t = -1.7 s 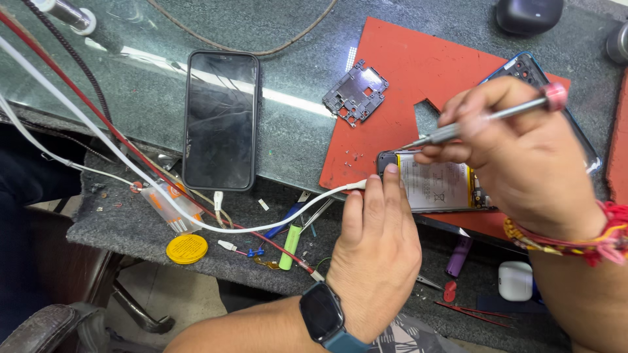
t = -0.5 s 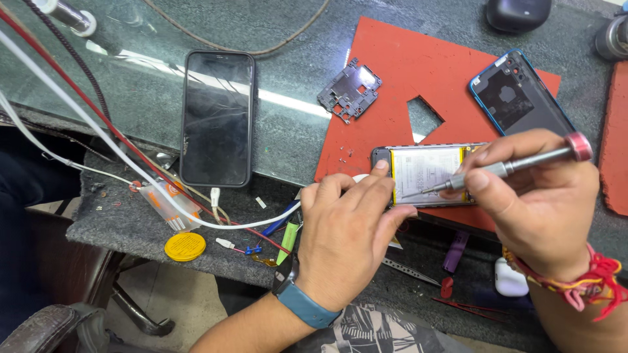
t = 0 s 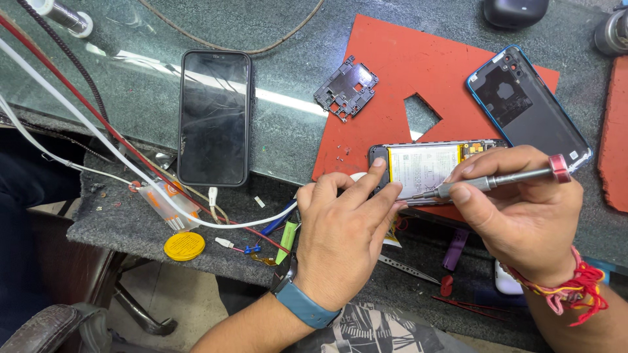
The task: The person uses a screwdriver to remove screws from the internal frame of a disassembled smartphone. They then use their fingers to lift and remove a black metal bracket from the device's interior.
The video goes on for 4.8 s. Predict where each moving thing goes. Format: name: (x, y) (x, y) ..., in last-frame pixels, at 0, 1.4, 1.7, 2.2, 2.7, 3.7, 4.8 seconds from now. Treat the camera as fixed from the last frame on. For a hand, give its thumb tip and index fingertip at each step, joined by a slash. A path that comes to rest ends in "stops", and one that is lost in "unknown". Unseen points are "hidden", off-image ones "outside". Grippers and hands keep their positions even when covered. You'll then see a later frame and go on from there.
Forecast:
silver precision screwdriver with red cap: (486, 183) (471, 133) (435, 126) (429, 134) (410, 122) hidden (391, 141)
left hand: (399, 211)/(399, 184) (388, 219)/(386, 178) (386, 217)/(386, 173) (386, 220)/(386, 175) (382, 222)/(382, 181) (381, 223)/(382, 180) (388, 232)/(382, 178)
right hand: (459, 190)/(471, 180) (451, 143)/(456, 126) (407, 141)/(414, 122) (404, 154)/(408, 132) (395, 141)/(431, 122) (380, 131)/(414, 111) (361, 152)/(377, 136)

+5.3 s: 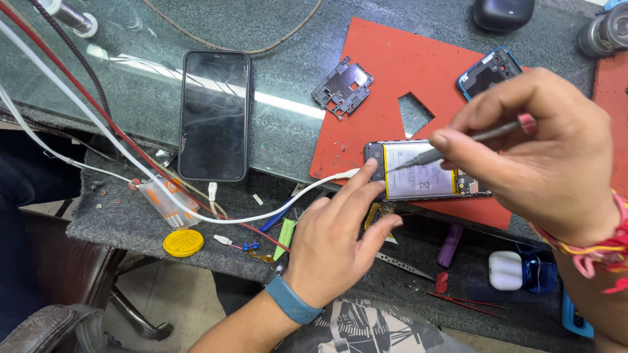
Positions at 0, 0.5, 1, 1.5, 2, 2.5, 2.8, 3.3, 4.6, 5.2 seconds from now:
silver precision screwdriver with red cap: (466, 143) (473, 183) (459, 197) (431, 200) (420, 202) (420, 200) (416, 200) (408, 199) (420, 186) (401, 197)
left hand: (395, 225)/(376, 190) (387, 214)/(386, 202) (387, 212)/(385, 200) (382, 216)/(379, 184) (383, 214)/(381, 184) (367, 210)/(377, 194) (369, 210)/(377, 193) (379, 211)/(376, 196) stops
right hand: (443, 135)/(479, 121) (450, 179)/(489, 169) (444, 204)/(478, 188) (416, 209)/(441, 196) (409, 215)/(433, 199) (421, 213)/(451, 200) (414, 218)/(444, 203) (408, 214)/(431, 201) (403, 205)/(416, 170) (408, 219)/(423, 201)

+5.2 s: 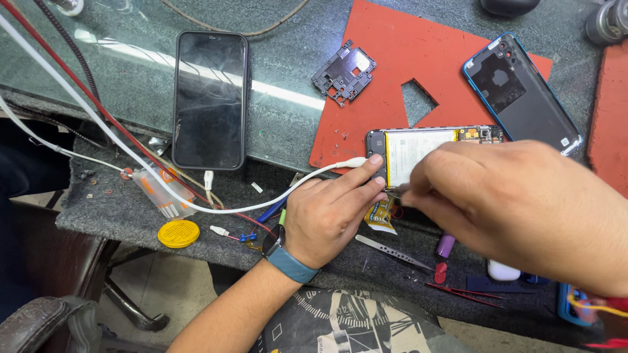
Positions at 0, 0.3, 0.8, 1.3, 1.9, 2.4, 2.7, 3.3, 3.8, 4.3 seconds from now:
silver precision screwdriver with red cap: (407, 187) (407, 189) (417, 192) (408, 185) (403, 133) (438, 146) (431, 164) (420, 181) (411, 182) (417, 183)
left hand: (380, 200)/(378, 184) (379, 200)/(377, 184) (382, 197)/(371, 156) (381, 200)/(373, 185) (381, 202)/(370, 197) (360, 183)/(342, 177) (365, 193)/(353, 176) (359, 189)/(355, 179) (379, 194)/(359, 167) (378, 197)/(368, 181)
right hand: (414, 210)/(430, 191) (415, 210)/(443, 189) (419, 222)/(432, 195) (412, 208)/(433, 183) (385, 145)/(407, 114) (419, 153)/(444, 127) (416, 169)/(440, 148) (406, 191)/(429, 176) (414, 200)/(425, 180) (403, 196)/(422, 176)

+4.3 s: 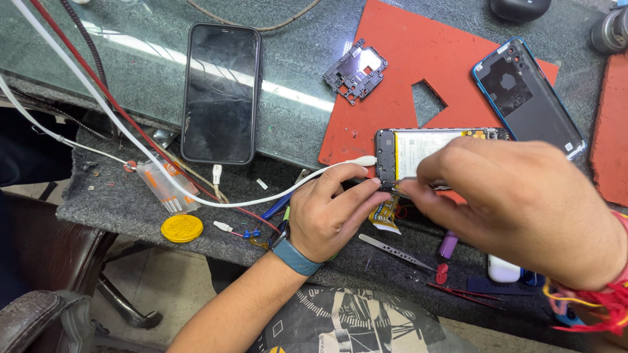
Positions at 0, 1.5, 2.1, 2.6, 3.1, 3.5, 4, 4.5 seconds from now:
silver precision screwdriver with red cap: (427, 184) (432, 133) (411, 115) (432, 167) (418, 179) (424, 170) (418, 167) (406, 165)
left hand: (385, 198)/(376, 181) (384, 198)/(369, 188) (382, 200)/(369, 190) (365, 183)/(357, 167) (366, 184)/(361, 171) (384, 199)/(374, 183) stops
right hand: (413, 197)/(432, 178) (414, 147)/(426, 126) (389, 120)/(409, 102) (420, 176)/(444, 163) (413, 194)/(430, 178) (426, 189)/(437, 165) (417, 185)/(431, 166) (400, 183)/(413, 151)

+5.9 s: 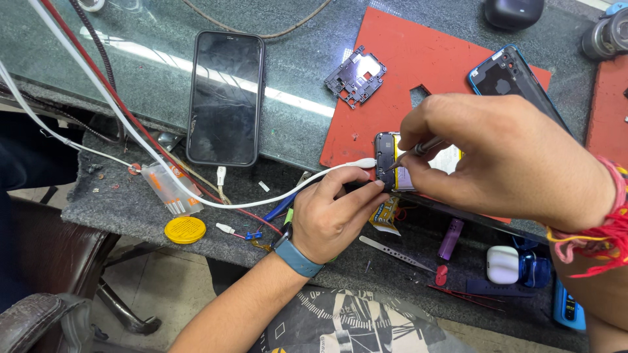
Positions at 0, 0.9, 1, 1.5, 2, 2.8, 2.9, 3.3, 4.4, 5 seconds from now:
silver precision screwdriver with red cap: (424, 148) (429, 157) (430, 163) (423, 169) (420, 165) (429, 156) (426, 150) (429, 151) (421, 160) (430, 131)
left hand: (383, 199)/(379, 184) (366, 186)/(355, 163) (368, 186)/(358, 168) (369, 186)/(363, 176) (376, 191)/(362, 169) (379, 194)/(370, 185) stops
right hand: (406, 169)/(413, 142) (418, 170)/(440, 148) (417, 177)/(440, 161) (416, 187)/(430, 173) (420, 183)/(426, 165) (416, 170)/(443, 151) (412, 169)/(429, 144) (415, 164)/(439, 147) (408, 182)/(412, 150) (414, 151)/(423, 108)

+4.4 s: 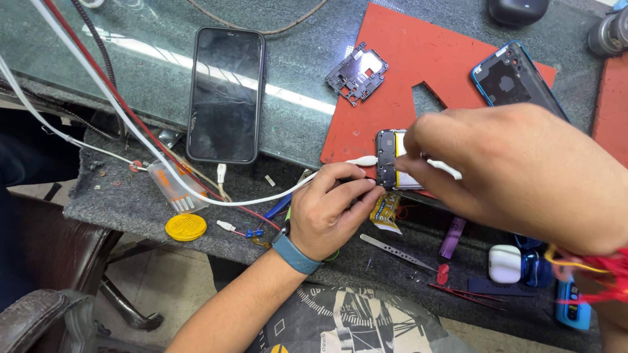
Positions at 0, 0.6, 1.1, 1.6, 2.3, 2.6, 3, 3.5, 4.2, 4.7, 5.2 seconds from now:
silver precision screwdriver with red cap: (420, 157) (428, 128) (432, 124) (425, 173) (414, 181) (419, 166) (437, 136) (442, 118) (438, 120) (431, 100) (424, 98)
left hand: (378, 192)/(370, 184) (376, 191)/(367, 183) (372, 187)/(365, 175) (367, 188)/(366, 173) (368, 188)/(366, 176) (375, 190)/(369, 171) (381, 199)/(380, 184) (380, 199)/(382, 184) (380, 199)/(380, 186) (378, 200)/(378, 187) (377, 197)/(375, 185)
right hand: (407, 180)/(411, 147) (413, 148)/(421, 105) (417, 141)/(425, 100) (415, 199)/(414, 160) (416, 205)/(412, 179) (427, 191)/(415, 165) (429, 159)/(431, 130) (435, 138)/(436, 111) (428, 143)/(421, 123) (411, 119)/(428, 86) (404, 121)/(414, 74)

